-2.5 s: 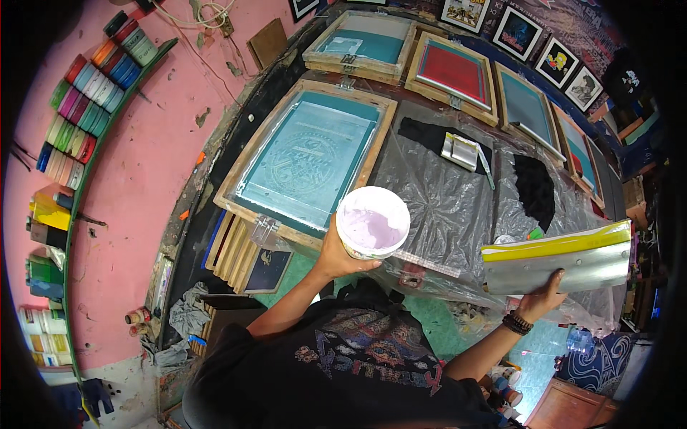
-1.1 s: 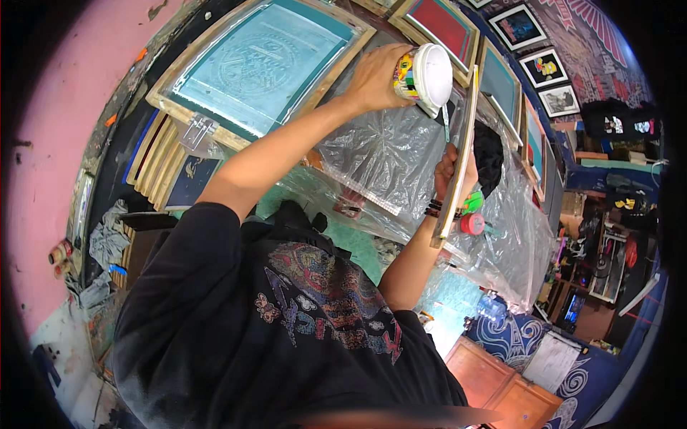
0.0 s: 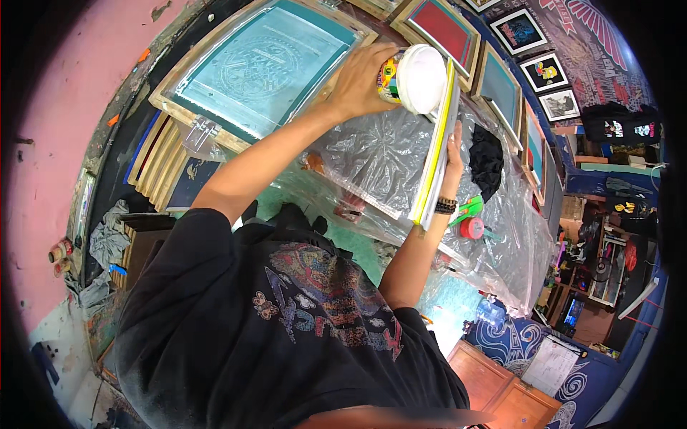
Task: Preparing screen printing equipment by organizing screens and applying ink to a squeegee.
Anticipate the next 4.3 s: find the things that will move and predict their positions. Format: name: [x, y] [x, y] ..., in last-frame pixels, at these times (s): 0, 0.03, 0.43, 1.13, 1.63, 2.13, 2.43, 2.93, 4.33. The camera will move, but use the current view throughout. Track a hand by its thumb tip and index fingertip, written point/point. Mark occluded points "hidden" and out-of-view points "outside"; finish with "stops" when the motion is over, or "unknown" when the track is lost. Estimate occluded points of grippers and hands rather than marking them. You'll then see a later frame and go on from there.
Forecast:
white ink tub with colorful label: [413, 79] [413, 81] [400, 105] [380, 140] [355, 129] [359, 106] [369, 104] [379, 120] [382, 147]
large aluminum squeegee with yellow blade: [438, 145] [439, 145] [442, 132] [454, 130] [490, 145] [519, 184] [494, 194] [421, 186] [317, 39]
left hand: [397, 99]/[397, 49] [397, 102]/[396, 51] [383, 130]/[377, 72] [369, 172]/[348, 107] [359, 168]/[324, 108] [364, 145]/[326, 85] [372, 142]/[334, 84] [383, 154]/[353, 97] [146, 107]/[147, 115]
right hand: [449, 141]/[453, 124] [449, 139]/[455, 123] [453, 125]/[460, 112] [466, 127]/[466, 119] [510, 153]/[511, 144] [494, 179]/[527, 181] [441, 171]/[462, 166] [446, 187]/[448, 185] [341, 35]/[317, 27]

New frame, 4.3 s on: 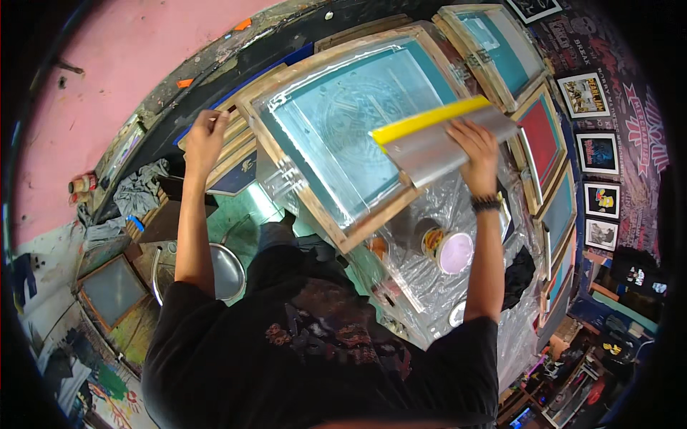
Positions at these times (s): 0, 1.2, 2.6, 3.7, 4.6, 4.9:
large aluminum squeegee with yellow blade: [443, 139] [371, 69] [341, 83] [328, 88] [376, 67] [372, 66]
left hand: [227, 117]/[224, 121] [248, 110]/[242, 111] [257, 107]/[247, 109] stops
right hand: [467, 148]/[451, 127] [386, 74]/[370, 62] [361, 87]/[338, 73] [345, 91]/[324, 80] [391, 66]/[376, 56] [386, 66]/[372, 57]

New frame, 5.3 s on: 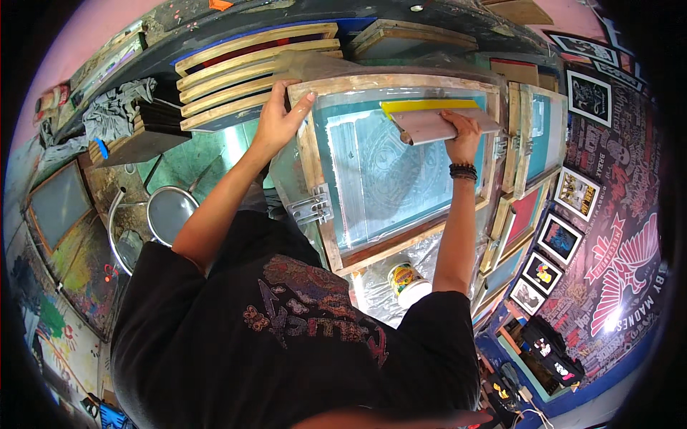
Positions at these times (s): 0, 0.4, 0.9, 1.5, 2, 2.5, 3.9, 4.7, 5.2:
large aluminum squeegee with yellow blade: [440, 120] [512, 134] [537, 240] [440, 258] [428, 240] [429, 234] stops
left hand: [313, 97]/[297, 86] [313, 96]/[300, 83] [291, 85]/[283, 69] [322, 72]/[317, 57] [342, 89]/[339, 71] [343, 92]/[341, 70] [343, 99]/[348, 77] stops
right hand: [452, 128]/[445, 114] [509, 147]/[512, 134] [535, 255]/[549, 247] [464, 255]/[485, 260] [447, 234]/[474, 242] [446, 228]/[476, 233] [440, 219]/[473, 219] [437, 217]/[472, 217] [443, 225]/[474, 225]

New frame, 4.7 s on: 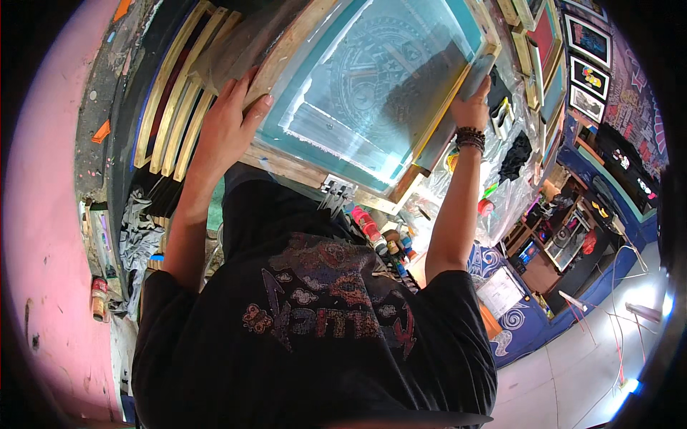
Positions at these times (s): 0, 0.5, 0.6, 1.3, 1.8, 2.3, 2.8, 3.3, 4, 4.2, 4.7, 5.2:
white ink tub with colorful label: [453, 161] [453, 161] [453, 161] [453, 161] [453, 161] [453, 161] [453, 161] [453, 161] [462, 159] [464, 160] [481, 170] [504, 201]
large aluminum squeegee with yellow blade: [453, 113] [456, 118] [456, 117] [458, 128] [498, 181] [505, 245] [479, 176] [505, 215] [497, 243] [498, 234] [506, 235] [497, 258]
left hand: [268, 96]/[256, 68] [267, 96]/[253, 68] [267, 96]/[254, 67] [265, 94]/[251, 69] [251, 48]/[239, 36] [321, 27]/[317, 5] [261, 63]/[250, 40] [269, 61]/[262, 35] [443, 171]/[460, 144] [452, 177]/[472, 147] [469, 186]/[489, 160] [492, 211]/[513, 198]
right hand: [456, 96]/[493, 78] [467, 102]/[499, 87] [467, 102]/[498, 87] [473, 124]/[496, 115] [512, 194]/[518, 184] [516, 261]/[525, 254] [498, 171]/[523, 166] [519, 227]/[527, 222] [492, 240]/[498, 241] [491, 231]/[497, 231] [498, 233]/[504, 231] [500, 257]/[506, 253]

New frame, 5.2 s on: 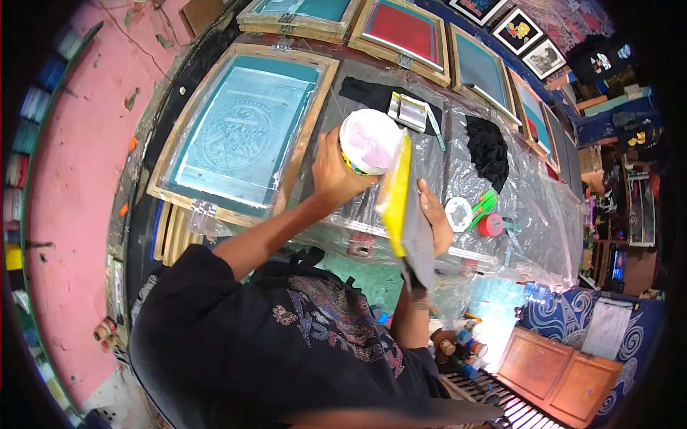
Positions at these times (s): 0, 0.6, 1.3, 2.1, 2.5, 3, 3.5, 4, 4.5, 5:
white ink tub with colorful label: [369, 144] [292, 145] [217, 157] [258, 160] [263, 162] [244, 148] [216, 136] [196, 149] [210, 147] [216, 134]
large aluminum squeegee with yellow blade: [407, 209] [353, 189] [361, 175] [466, 120] [357, 73] [288, 62] [315, 108] [347, 151] [305, 157] [308, 160]
left hand: [374, 168]/[343, 123] [315, 183]/[271, 131] [251, 196]/[201, 138] [278, 198]/[244, 133] [281, 201]/[247, 137] [266, 189]/[227, 120] [245, 178]/[204, 118] [213, 183]/[216, 127] [237, 190]/[223, 136] [245, 174]/[215, 123]
right hand: [411, 204]/[419, 193] [371, 187]/[367, 174] [377, 184]/[373, 160] [487, 153]/[577, 116] [359, 63]/outside [278, 101]/[328, 32] [322, 150]/[346, 96] [370, 182]/[388, 134] [326, 190]/[351, 132] [331, 193]/[349, 135]

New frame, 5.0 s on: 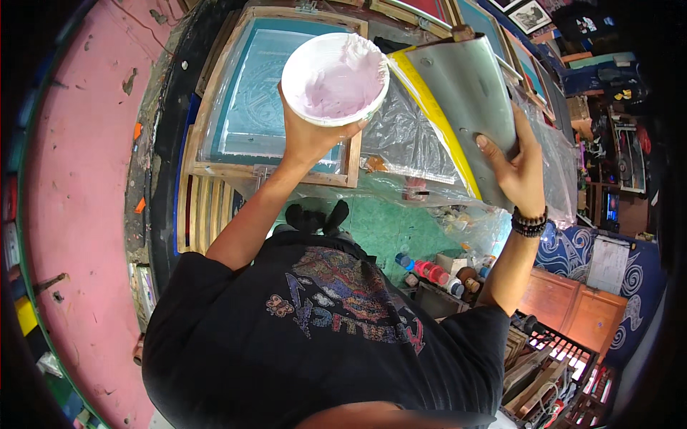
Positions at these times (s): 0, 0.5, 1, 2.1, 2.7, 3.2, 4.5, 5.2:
white ink tub with colorful label: [335, 82] [348, 91] [355, 98] [362, 95] [344, 76] [330, 68] [331, 85] [340, 84]
large aluminum squeegee with yellow blade: [459, 112] [470, 85] [481, 93] [486, 90] [467, 93] [442, 95] [479, 113] [453, 104]
left hand: [363, 124]/[310, 73] [352, 134]/[315, 61] [357, 146]/[325, 68] [360, 135]/[345, 55] [358, 113]/[315, 45] [356, 106]/[293, 50] [336, 104]/[318, 61] [356, 99]/[332, 63]
right hand: [483, 138]/[497, 98] [515, 123]/[518, 98] [520, 118]/[505, 92] [524, 104]/[494, 77] [510, 119]/[494, 88] [491, 137]/[475, 105] [523, 150]/[513, 119] [474, 140]/[485, 119]

